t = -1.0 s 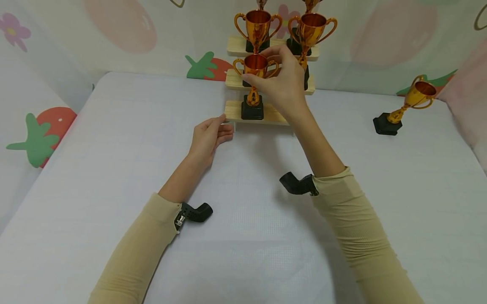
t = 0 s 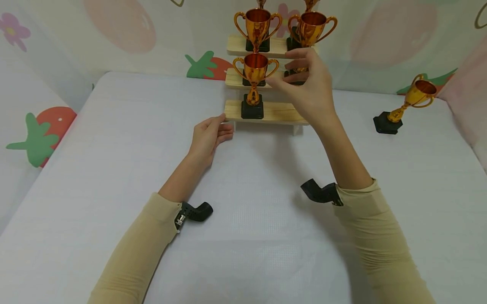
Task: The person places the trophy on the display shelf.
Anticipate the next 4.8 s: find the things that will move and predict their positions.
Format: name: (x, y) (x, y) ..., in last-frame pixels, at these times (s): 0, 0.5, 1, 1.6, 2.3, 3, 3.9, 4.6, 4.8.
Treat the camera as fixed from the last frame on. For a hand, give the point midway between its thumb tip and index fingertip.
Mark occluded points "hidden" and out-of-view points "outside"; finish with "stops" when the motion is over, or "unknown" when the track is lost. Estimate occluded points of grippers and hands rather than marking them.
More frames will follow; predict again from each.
right hand: (272, 74) (299, 75) (329, 74) (353, 78) (393, 73) (413, 76) (411, 88) stops

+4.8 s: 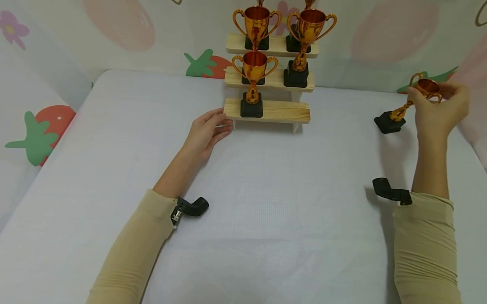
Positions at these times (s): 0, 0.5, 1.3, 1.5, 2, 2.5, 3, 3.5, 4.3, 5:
gold trophy with black base: (407, 104) (402, 103) (381, 95) (373, 94) (359, 91) (346, 84) (328, 82) (312, 82) (300, 86) (299, 86)
right hand: (409, 89) (402, 87) (380, 81) (372, 79) (360, 76) (346, 69) (330, 65) (313, 67) (299, 71) (299, 72)

